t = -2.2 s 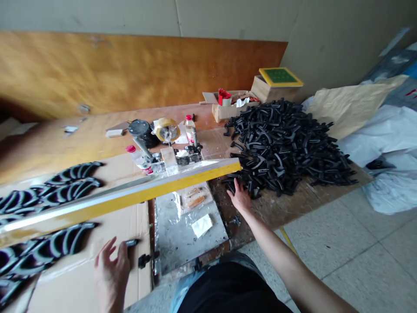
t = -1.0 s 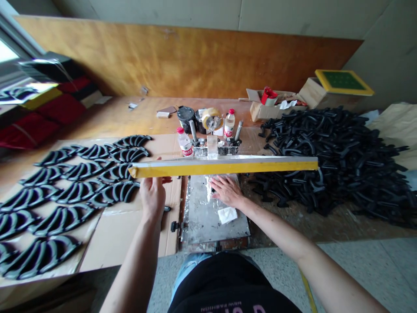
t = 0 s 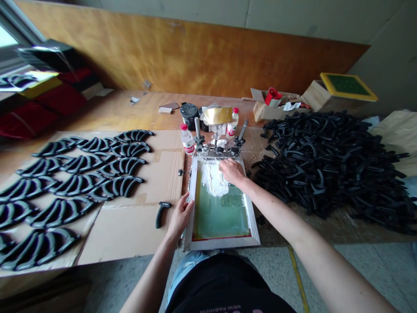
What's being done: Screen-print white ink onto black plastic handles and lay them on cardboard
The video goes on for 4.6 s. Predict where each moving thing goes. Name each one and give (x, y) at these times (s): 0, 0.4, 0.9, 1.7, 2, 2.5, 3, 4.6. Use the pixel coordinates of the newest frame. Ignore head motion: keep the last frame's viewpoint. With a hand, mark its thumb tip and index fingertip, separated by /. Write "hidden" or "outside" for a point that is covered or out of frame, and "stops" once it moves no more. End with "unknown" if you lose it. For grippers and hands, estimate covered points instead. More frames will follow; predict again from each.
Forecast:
screen printing frame with green mesh: (221, 201) (220, 201) (222, 204) (217, 165) (217, 165) (226, 163) (223, 198) (229, 163)
small wooden squeegee: (222, 168) (224, 183) (220, 158) (220, 145) stops
black plastic handle: hidden hidden hidden (189, 197) (177, 205) (154, 218) stops
black plastic handle: hidden hidden hidden hidden (256, 178) (223, 185) hidden (146, 224)
left hand: (194, 201)/(191, 194) (194, 201)/(191, 194) (189, 197)/(188, 189) (194, 202)/(196, 207) unknown
right hand: (222, 170)/(220, 170) (225, 187)/(225, 190) (221, 163)/(217, 151) (222, 199)/(220, 199) (255, 178)/(258, 183) (230, 187)/(223, 185) (245, 174)/(241, 169) (246, 164)/(246, 162)

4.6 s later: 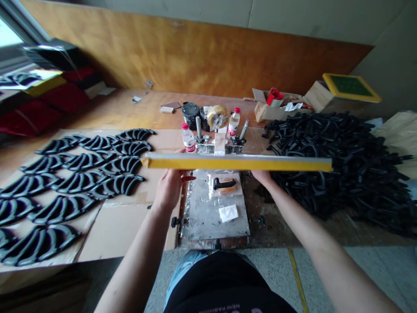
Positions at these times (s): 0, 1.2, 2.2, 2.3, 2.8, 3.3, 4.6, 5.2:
screen printing frame with green mesh: (229, 163) (224, 161) (222, 200) (221, 200) (221, 201) (227, 174) (225, 161) (224, 203)
small wooden squeegee: (220, 143) (220, 143) (220, 168) (222, 182) (226, 181) (222, 146) stops
black plastic handle: hidden (231, 175) hidden hidden hidden hidden (133, 226) (133, 226)
left hand: (178, 159)/(186, 154) (162, 184)/(164, 191) (193, 201)/(189, 193) (193, 202)/(190, 193) (193, 201)/(189, 193) (173, 162)/(185, 160) unknown
right hand: (247, 163)/(247, 162) (230, 181)/(226, 175) (220, 171)/(218, 170) (225, 182)/(222, 184) (223, 184)/(219, 183) (249, 160)/(248, 157) (231, 185)/(227, 179) (246, 167)/(242, 163)

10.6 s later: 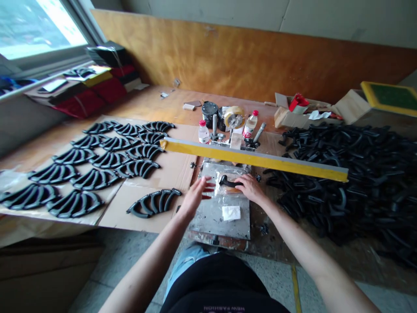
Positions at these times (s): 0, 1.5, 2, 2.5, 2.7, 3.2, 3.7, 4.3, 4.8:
screen printing frame with green mesh: (241, 157) (241, 157) (241, 157) (241, 157) (241, 157) (241, 157) (236, 164) (226, 201) (226, 200)
small wooden squeegee: (236, 141) (236, 141) (236, 141) (236, 141) (236, 141) (236, 141) (236, 141) (234, 158) (232, 180)
black plastic handle: (170, 199) (150, 195) (135, 190) (138, 191) stops
black plastic handle: (162, 200) (142, 195) (127, 191) (130, 191) stops
black plastic handle: (153, 202) (127, 194) (116, 187) (119, 189) (121, 189) (124, 191) stops
black plastic handle: (145, 205) (117, 195) (106, 188) (111, 189) (112, 190) (117, 191) stops
black plastic handle: (136, 211) (102, 200) (93, 191) (100, 192) (102, 193) (109, 194) stops
black plastic handle: (229, 183) (171, 194) (169, 198) (173, 197) stops
left hand: (205, 176)/(211, 177) (150, 205)/(142, 199) (134, 198)/(124, 191) unknown
right hand: (235, 188)/(233, 185) (149, 211)/(147, 204) (172, 196)/(170, 188) (286, 188)/(284, 184) (291, 186)/(289, 181) (227, 187)/(224, 187) (223, 192)/(221, 180) (235, 163)/(236, 155) (234, 184)/(232, 187)

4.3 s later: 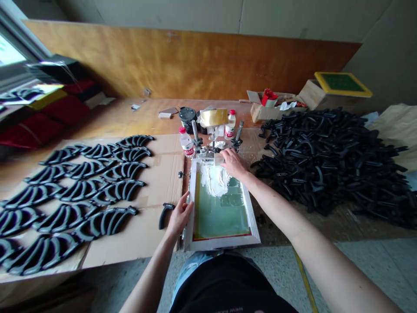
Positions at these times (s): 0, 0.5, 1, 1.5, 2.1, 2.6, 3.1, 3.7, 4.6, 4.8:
screen printing frame with green mesh: (221, 203) (219, 201) (221, 204) (223, 161) (223, 161) (223, 161) (221, 182) (219, 200) (224, 177) (224, 166)
small wooden squeegee: (220, 159) (222, 180) (218, 158) (218, 146) (218, 146) (218, 146) (218, 146) (220, 184) (218, 145) (218, 145)
black plastic handle: hidden hidden hidden (221, 183) (146, 218) (157, 218) stops
black plastic handle: hidden hidden hidden hidden (278, 188) (223, 184) hidden hidden hidden (221, 184)
left hand: (193, 202)/(188, 193) (193, 201)/(190, 194) (188, 196)/(187, 189) (189, 172)/(194, 170) (154, 217)/(154, 226) (161, 189)/(164, 195) unknown
right hand: (222, 164)/(220, 155) (224, 185)/(223, 188) (220, 162)/(216, 150) (225, 187)/(225, 181) (282, 191)/(279, 188) (226, 188)/(222, 184) unknown

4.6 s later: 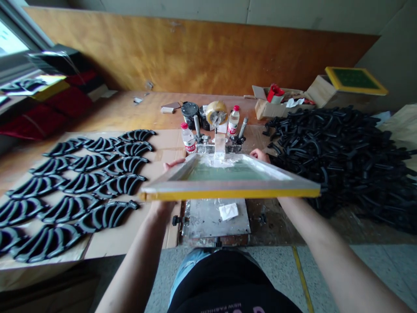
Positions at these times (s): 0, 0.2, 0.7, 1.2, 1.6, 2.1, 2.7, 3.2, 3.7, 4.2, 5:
screen printing frame with green mesh: (225, 177) (226, 165) (218, 160) (218, 160) (223, 159) (223, 200) (220, 198) (222, 204) (224, 161) (224, 161) (228, 160)
small wooden squeegee: (220, 144) (220, 144) (220, 144) (220, 144) (220, 144) (220, 144) (222, 180) (219, 154) (220, 141) stops
black plastic handle: hidden (222, 182) (144, 217) (152, 222) (150, 221) stops
black plastic handle: hidden hidden hidden (232, 182) (221, 183) hidden hidden hidden (222, 181) (139, 228) (137, 231)
left hand: (167, 163)/(183, 162) (182, 163)/(191, 161) (154, 217)/(161, 227) (156, 207)/(155, 215) (167, 162)/(178, 164) (190, 201)/(187, 192) (192, 202)/(189, 196) (185, 196)/(186, 190) (190, 170)/(197, 168) (150, 225)/(161, 233) (168, 155)/(182, 157)
right hand: (246, 155)/(246, 156) (229, 183)/(228, 177) (263, 191)/(258, 186) (237, 177)/(238, 180) (215, 194)/(214, 178) (236, 160)/(236, 148) (224, 183)/(223, 186) (221, 158)/(217, 145) (228, 184)/(227, 179) (265, 195)/(261, 197) (222, 187)/(218, 184)

